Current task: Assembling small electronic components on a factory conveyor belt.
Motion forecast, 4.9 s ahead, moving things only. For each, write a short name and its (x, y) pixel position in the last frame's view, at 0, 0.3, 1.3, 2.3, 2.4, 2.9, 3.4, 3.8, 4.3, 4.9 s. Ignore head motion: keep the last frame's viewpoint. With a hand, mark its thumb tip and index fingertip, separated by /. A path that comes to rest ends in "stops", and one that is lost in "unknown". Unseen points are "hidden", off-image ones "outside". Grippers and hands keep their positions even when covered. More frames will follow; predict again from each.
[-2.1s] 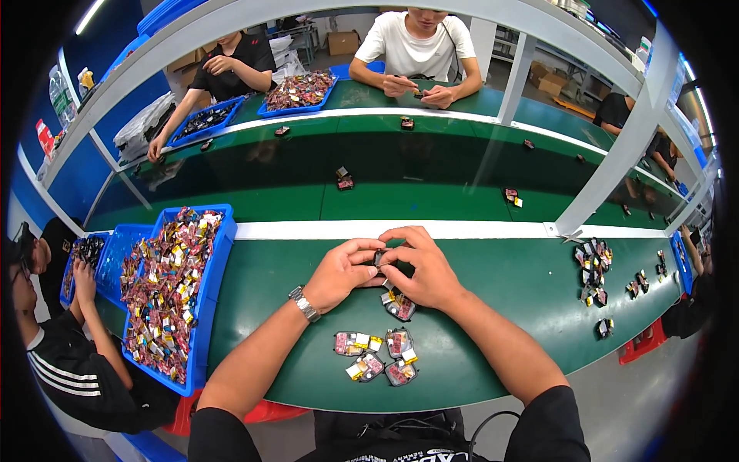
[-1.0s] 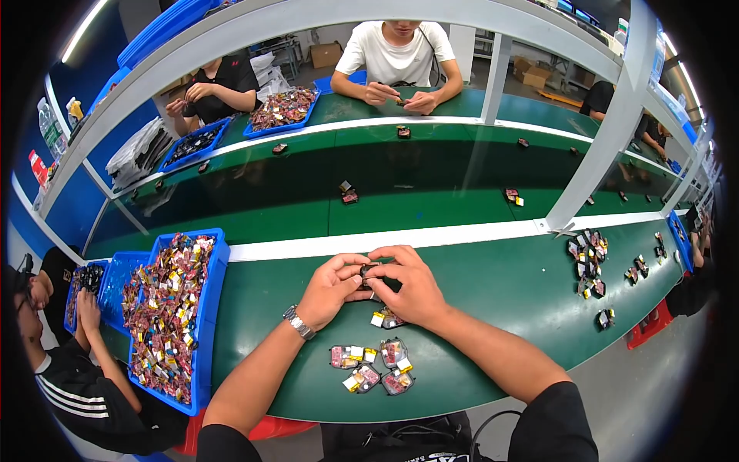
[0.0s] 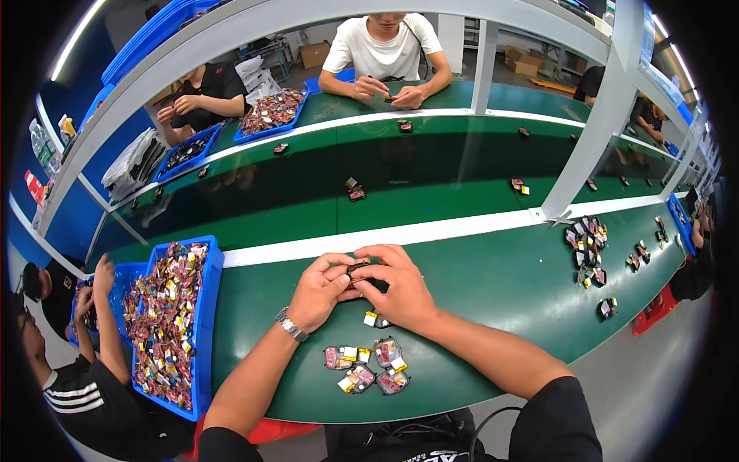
black casing with red circuit board and battery: (357, 271) (362, 267) (334, 277) (329, 283) (335, 257) (426, 201) stops
black casing with red circuit board and battery: (354, 191) (354, 191) (354, 191) (354, 191) (354, 191) (399, 182) (366, 251) (359, 288) (358, 281) (362, 282)
left hand: (347, 275)/(353, 260) (345, 275)/(351, 262) (348, 269)/(351, 256) (350, 267)/(351, 255) (346, 263)/(344, 246) (355, 272)/(361, 261) (340, 254)/(357, 258) (358, 275)/(370, 259) (362, 277)/(369, 259) (363, 282)/(369, 263)
right hand: (361, 283)/(356, 274) (361, 284)/(356, 276) (362, 275)/(358, 264) (364, 262)/(362, 253) (369, 240)/(369, 232) (395, 183)/(412, 166) (381, 259)/(380, 220) (379, 284)/(372, 267) (378, 281)/(376, 275) (380, 288)/(376, 280)

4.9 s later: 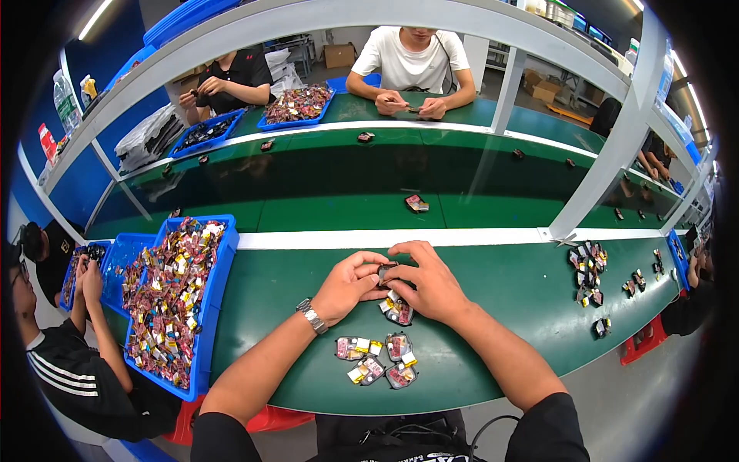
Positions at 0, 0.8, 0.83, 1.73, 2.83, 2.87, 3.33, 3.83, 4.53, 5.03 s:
black casing with red circuit board and battery: (387, 275) (392, 275) (393, 275) (397, 269) (380, 271) (380, 271) (380, 269) (380, 266) (389, 268) (397, 242)
left hand: (379, 278)/(385, 261) (377, 280)/(384, 264) (377, 279)/(384, 264) (372, 272)/(377, 262) (374, 270)/(380, 259) (374, 270)/(380, 259) (376, 269)/(380, 259) (372, 269)/(379, 258) (373, 267)/(376, 258) (357, 251)/(358, 237)
right hand: (394, 286)/(392, 277) (391, 284)/(389, 277) (391, 284)/(388, 276) (384, 283)/(379, 275) (388, 278)/(385, 269) (388, 278)/(386, 268) (388, 276)/(388, 267) (384, 274)/(385, 264) (384, 268)/(386, 259) (396, 236)/(398, 228)

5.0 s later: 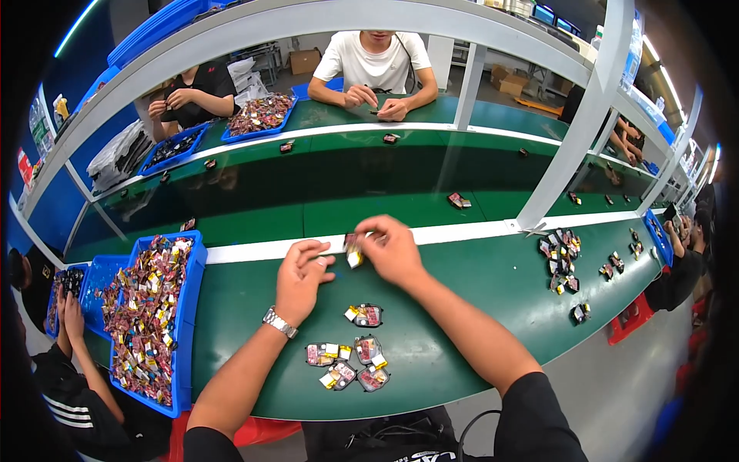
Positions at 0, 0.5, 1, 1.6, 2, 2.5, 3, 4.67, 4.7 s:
black casing with red circuit board and battery: (353, 247) (363, 203) (413, 208) stops
black casing with red circuit board and battery: (365, 315) (365, 315) (359, 318) (328, 269) (328, 269) stops
left hand: (320, 258)/(320, 245) (319, 263)/(324, 260) (346, 285)/(351, 279) (322, 266)/(326, 249) (328, 270)/(331, 249) (329, 271)/(335, 251) (332, 278)/(339, 256) (327, 274)/(336, 260) (327, 273)/(335, 259)
right hand: (357, 240)/(359, 232) (369, 204)/(374, 192) (379, 323)/(368, 301) (348, 270)/(333, 251) (344, 270)/(336, 258) (350, 278)/(345, 270) (345, 275)/(343, 270) (342, 281)/(335, 270) (342, 280)/(335, 269)

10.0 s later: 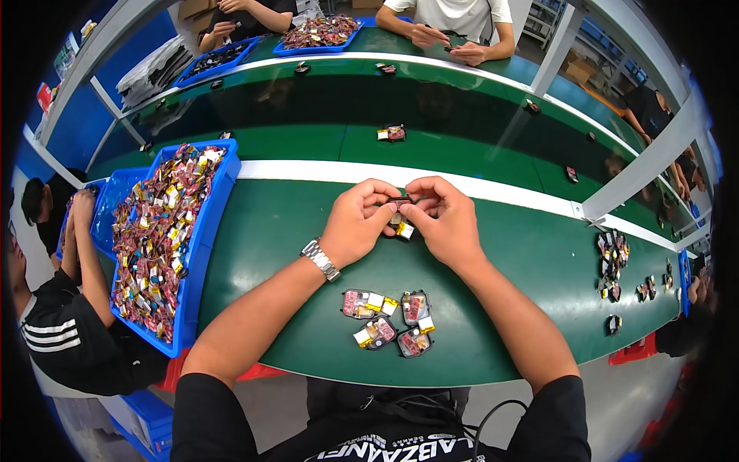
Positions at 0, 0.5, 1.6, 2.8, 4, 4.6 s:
black casing with red circuit board and battery: (401, 217) (475, 150) (588, 172) stops
black casing with red circuit board and battery: (393, 134) (393, 134) (402, 219) (406, 215) (413, 215) (415, 216)
left hand: (395, 204)/(398, 197) (392, 201)/(399, 189) (397, 209)/(411, 198) (397, 224)/(410, 200) (391, 215)/(402, 203) (388, 219)/(398, 205)
right hand: (406, 205)/(408, 193) (475, 140)/(484, 136) (421, 232)/(418, 177) (413, 224)/(410, 218) (408, 228)/(402, 217) (406, 232)/(403, 220)

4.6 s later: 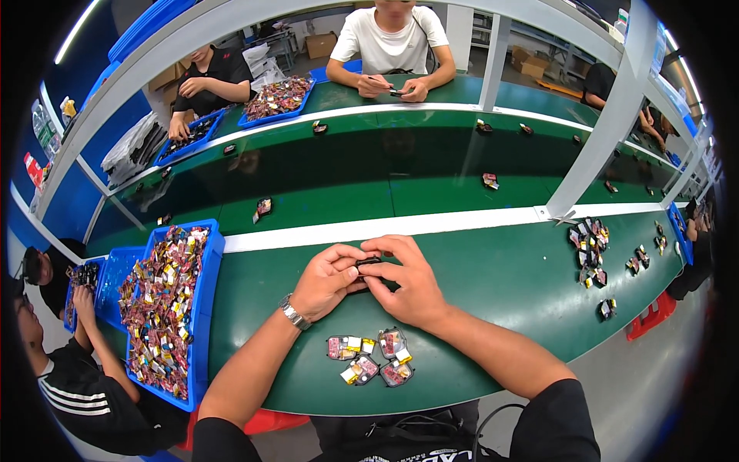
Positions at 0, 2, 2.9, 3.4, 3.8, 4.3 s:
black casing with red circuit board and battery: (367, 266) (361, 263) (362, 268) (370, 272) (421, 194) (434, 189)
black casing with red circuit board and battery: (263, 208) (263, 208) (263, 208) (263, 208) (263, 208) (312, 202)
left hand: (355, 269)/(361, 255) (358, 263)/(363, 247) (359, 259)/(362, 249) (360, 265)/(363, 254) (350, 255)/(354, 246) (356, 254)/(361, 251)
right hand: (372, 278)/(366, 269) (378, 271)/(371, 257) (372, 264)/(371, 252) (371, 266)/(373, 253) (425, 187)/(430, 183) (327, 204)/(354, 189)

